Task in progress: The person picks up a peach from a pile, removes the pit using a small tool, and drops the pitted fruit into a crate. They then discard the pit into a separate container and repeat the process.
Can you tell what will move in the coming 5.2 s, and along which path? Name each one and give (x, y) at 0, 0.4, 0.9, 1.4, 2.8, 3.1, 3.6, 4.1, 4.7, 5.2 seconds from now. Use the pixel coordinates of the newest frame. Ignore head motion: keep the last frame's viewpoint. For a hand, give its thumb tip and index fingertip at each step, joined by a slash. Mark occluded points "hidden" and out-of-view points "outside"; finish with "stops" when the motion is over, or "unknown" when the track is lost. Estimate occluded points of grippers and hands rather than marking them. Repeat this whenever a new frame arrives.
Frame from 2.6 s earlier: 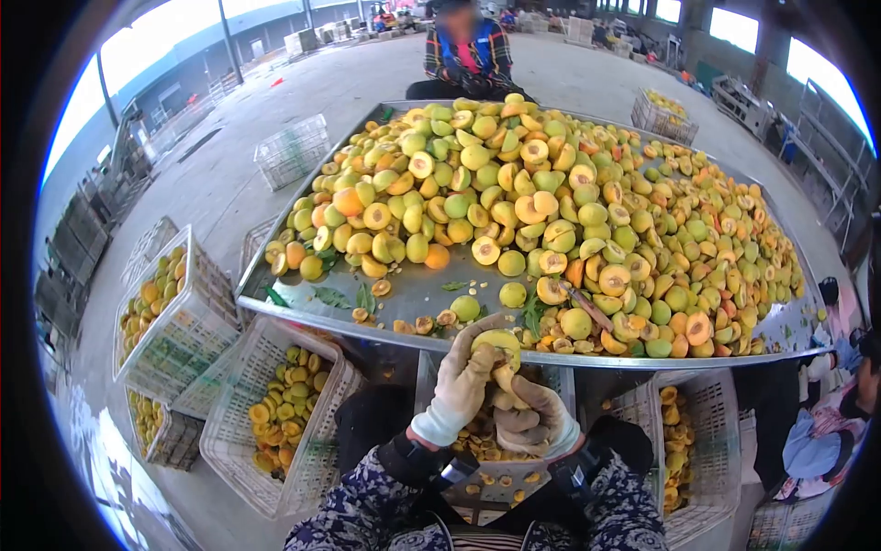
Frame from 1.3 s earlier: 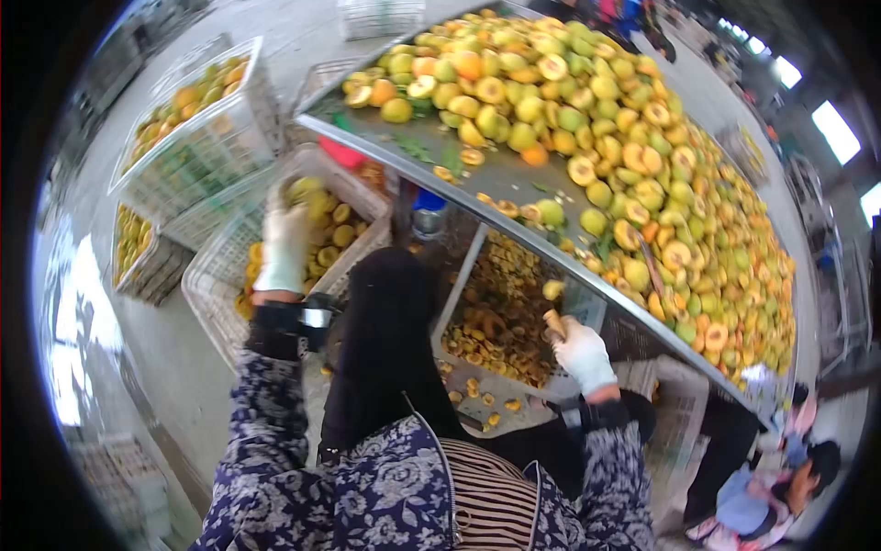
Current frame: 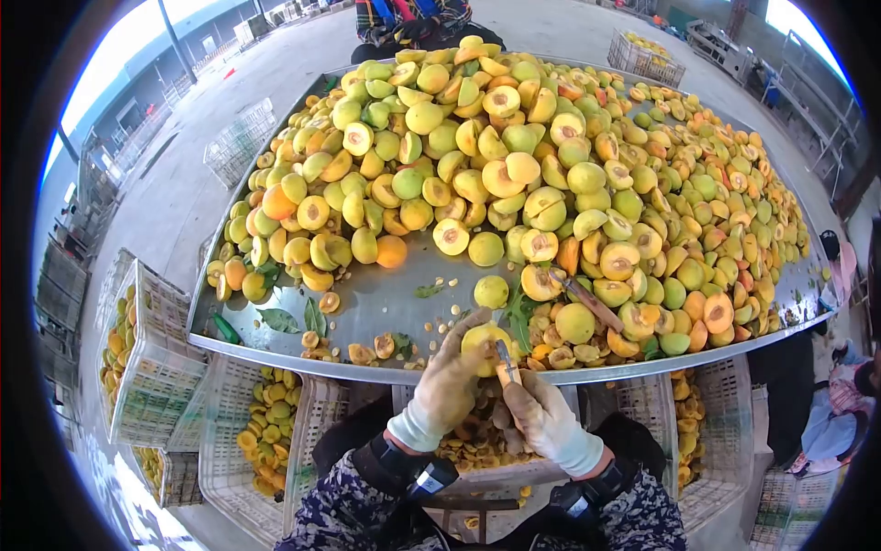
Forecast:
wooden-handled pitting tool: (508, 369) (489, 367) (491, 369) (490, 367) (479, 376) (478, 393) (482, 393) (485, 447) (555, 410) (529, 362)
yellow peach half: (486, 349) (474, 346) (475, 347) (474, 343) (468, 351) (471, 362) (475, 359) (290, 408) hidden hidden
small yellow-green peach half: (491, 292) (491, 292) (491, 292) (491, 292) (491, 292) (491, 292) (491, 292) (491, 292) (499, 291) (490, 340)
left hand: (477, 344)/(484, 313) (465, 356)/(452, 312) (469, 356)/(467, 314) (470, 351)/(469, 313) (461, 363)/(470, 329) (462, 371)/(480, 339) (470, 365)/(477, 333) (293, 413)/(280, 383) (502, 303)/(500, 270) (488, 338)/(497, 304)
right hand: (510, 385)/(493, 391) (485, 387)/(483, 360) (481, 390)/(474, 389) (489, 378)/(475, 391) (471, 395)/(469, 395) (490, 386)/(474, 423) (498, 395)/(476, 421) (506, 450)/(505, 456) (557, 424)/(568, 409) (530, 383)/(518, 386)

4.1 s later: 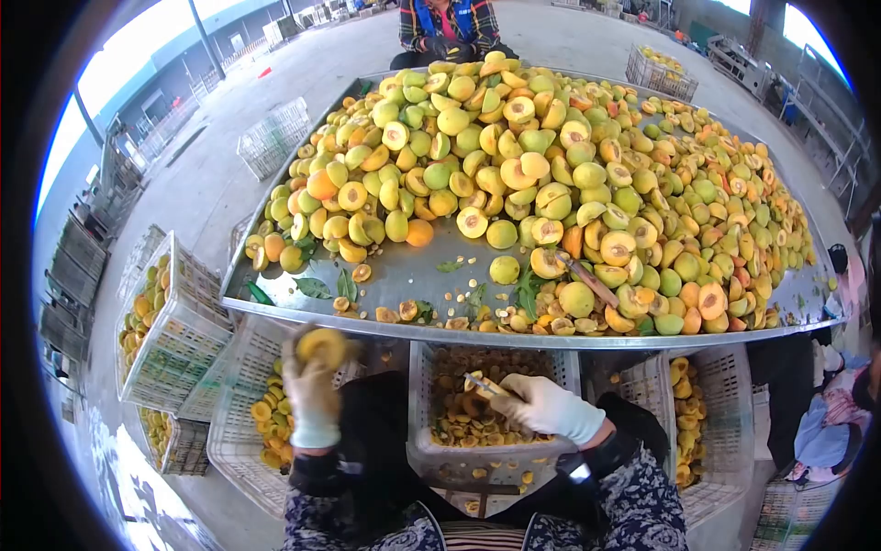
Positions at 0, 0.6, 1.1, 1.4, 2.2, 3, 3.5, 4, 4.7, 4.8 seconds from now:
wooden-handled pitting tool: (490, 388) (554, 363) (531, 313) (506, 311) (529, 285) (498, 312) (489, 331) (499, 321) (507, 325) (513, 324)
small yellow-green peach half: (504, 270) (513, 268) (501, 295) (491, 294) (485, 297) (481, 295) (478, 307) (484, 297) (500, 311) (501, 312)
left hand: (325, 348)/(317, 323) (513, 277)/(513, 250) (498, 288)/(507, 267) (492, 301)/(489, 267) (481, 310)/(487, 272) (479, 301)/(482, 271) (466, 316)/(479, 280) (481, 305)/(484, 271) (493, 313)/(504, 287) (497, 316)/(508, 292)
right hand: (509, 389)/(507, 402) (555, 375)/(565, 365) (530, 325)/(521, 337) (506, 319)/(497, 336) (513, 295)/(505, 312) (491, 328)/(499, 320) (488, 344)/(500, 329) (489, 335)/(497, 332) (504, 330)/(499, 347) (515, 321)/(503, 358)

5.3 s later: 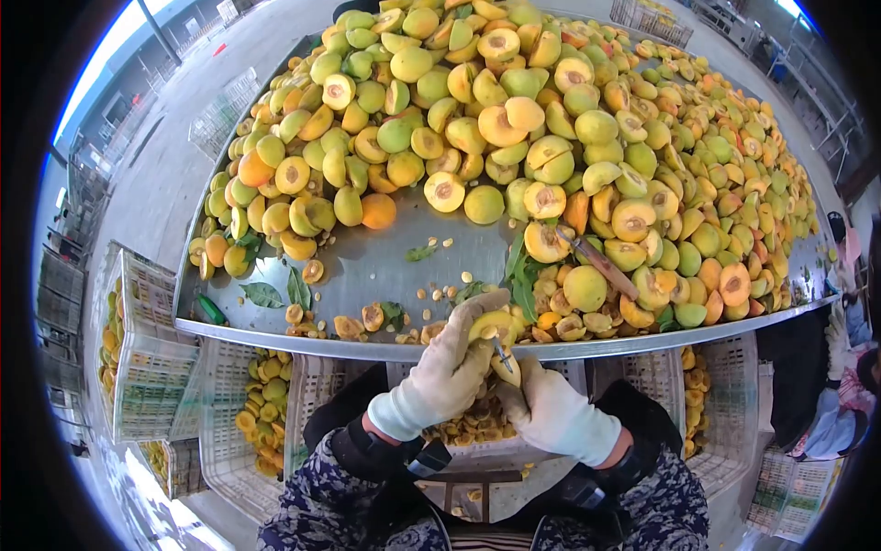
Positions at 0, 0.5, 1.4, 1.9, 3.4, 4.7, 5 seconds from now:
wooden-handled pitting tool: (505, 364) (517, 361) (463, 345) (264, 98) (631, 333) (509, 326) (496, 339)
pale green peach half: hidden hidden hidden hidden (503, 335) (479, 310) (480, 318)
left hand: (483, 341)/(495, 291) (475, 342)/(487, 286) (204, 404)/(193, 379) (241, 141)/(238, 140) (501, 336)/(489, 297) (483, 328)/(471, 272) (476, 336)/(484, 282)
right hand: (503, 386)/(512, 364) (506, 393)/(507, 383) (438, 361)/(447, 340) (273, 106)/(273, 92) (608, 342)/(607, 325) (499, 351)/(505, 336) (490, 365)/(501, 345)

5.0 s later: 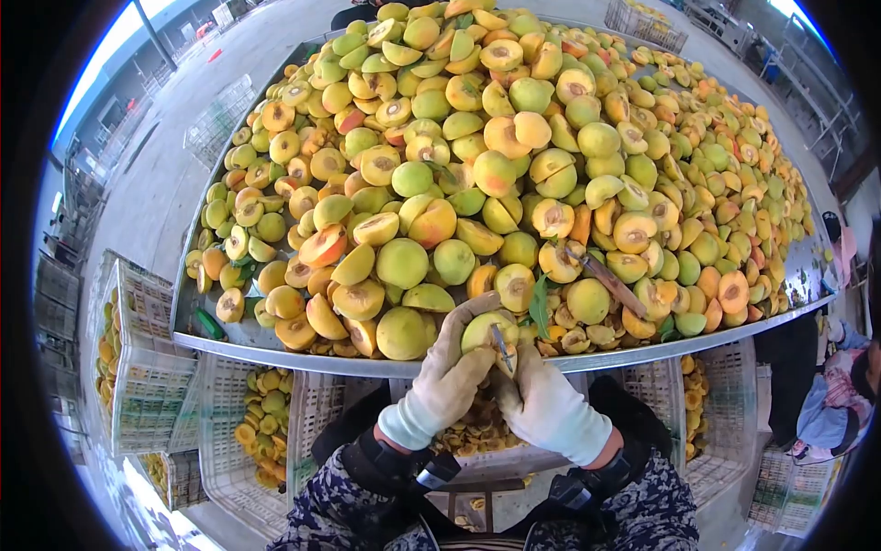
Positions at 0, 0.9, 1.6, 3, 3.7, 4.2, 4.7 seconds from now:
wooden-handled pitting tool: (504, 355) (522, 383) (533, 422) (516, 359) (544, 342) (519, 360) (501, 366)
pale green peach half: (489, 336) (505, 350) hidden hidden hidden hidden hidden
golden yellow peach half: hidden hidden (321, 313) (499, 342) (500, 325) (487, 329) (492, 340)
left hand: (485, 355)/(492, 300) (499, 359)/(509, 315) (351, 316)/(328, 319) (488, 362)/(497, 309) (493, 330)/(479, 294) (488, 345)/(475, 294) (475, 355)/(485, 303)
right hand: (498, 382)/(509, 361) (537, 382)/(519, 414) (536, 443)/(542, 419) (516, 386)/(532, 371) (524, 356)/(520, 353) (511, 383)/(518, 370) (499, 386)/(513, 373)

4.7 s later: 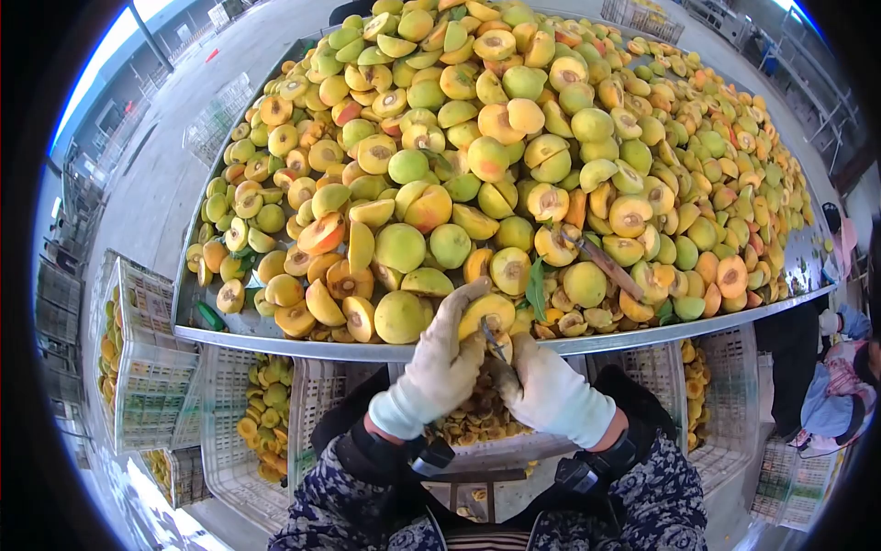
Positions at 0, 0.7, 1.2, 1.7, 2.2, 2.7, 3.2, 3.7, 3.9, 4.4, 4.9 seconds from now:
wooden-handled pitting tool: (497, 347) (515, 349) (525, 356) (545, 369) (526, 429) (552, 398) (575, 311) (503, 331) (503, 337) (512, 329) (507, 351)
golden yellow peach half: (487, 320) (505, 326) (517, 328) (536, 331) (258, 421) hidden hidden hidden hidden hidden hidden
large yellow-green peach half: (399, 317) (399, 317) (399, 317) (399, 317) (399, 317) (407, 321) (513, 336) (479, 313) (482, 320) (486, 307) (485, 321)
left hand: (470, 335)/(479, 282) (493, 334)/(499, 290) (505, 336)/(516, 297) (527, 340)/(526, 298) (282, 410)/(252, 378) (410, 329)/(400, 289) (521, 344)/(510, 296) (483, 340)/(465, 273) (478, 350)/(466, 280) (490, 335)/(487, 279) (478, 326)/(484, 280)
right hand: (496, 366)/(509, 354) (506, 373)/(519, 363) (517, 384)/(522, 369) (552, 381)/(531, 402) (538, 439)/(545, 422) (556, 416)/(565, 399) (552, 334)/(551, 325) (498, 360)/(510, 348) (494, 365)/(511, 348) (505, 357)/(515, 365) (502, 383)/(510, 361)

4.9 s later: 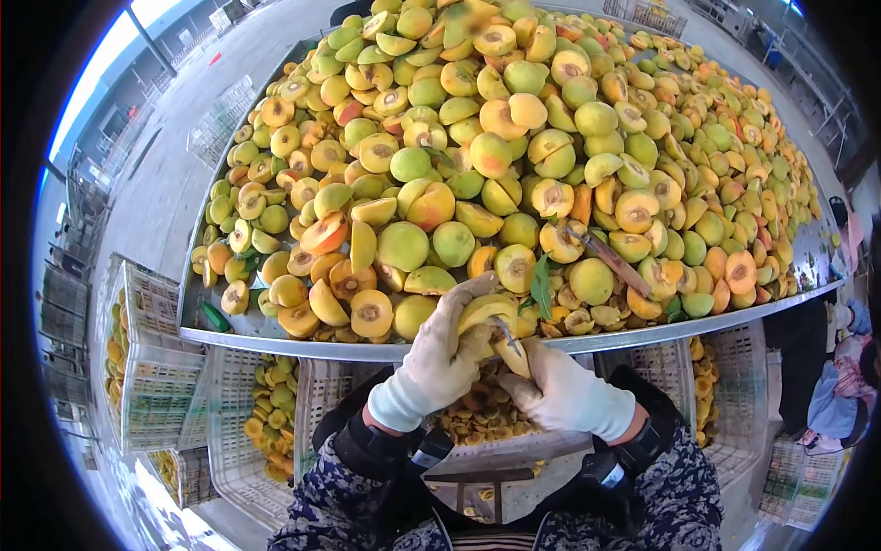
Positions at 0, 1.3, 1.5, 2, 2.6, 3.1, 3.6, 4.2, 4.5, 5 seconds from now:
wooden-handled pitting tool: (511, 350) (518, 351) (521, 351) (515, 352) (516, 355) (518, 360) (552, 407) (538, 421) (588, 370) (567, 299)
large yellow-green peach half: (489, 320) (499, 317) (503, 316) (505, 316) (505, 321) (508, 321) (467, 333) hidden hidden hidden
yellow-green peach half: (362, 247) (362, 247) (362, 247) (362, 247) (362, 247) (362, 247) (362, 247) (358, 251) (451, 288) (520, 323)
left hand: (481, 325)/(487, 278) (491, 327)/(493, 279) (500, 326)/(499, 280) (495, 324)/(498, 281) (494, 336)/(496, 284) (495, 339)/(496, 289) (443, 340)/(456, 295) (361, 290)/(325, 257) (436, 343)/(425, 288) (523, 339)/(518, 284)
right hand: (506, 383)/(515, 361) (511, 386)/(512, 366) (519, 382)/(522, 359) (513, 383)/(520, 366) (517, 384)/(530, 363) (508, 391)/(503, 381) (536, 446)/(536, 443) (542, 439)/(553, 417) (571, 397)/(557, 381) (555, 329)/(551, 307)

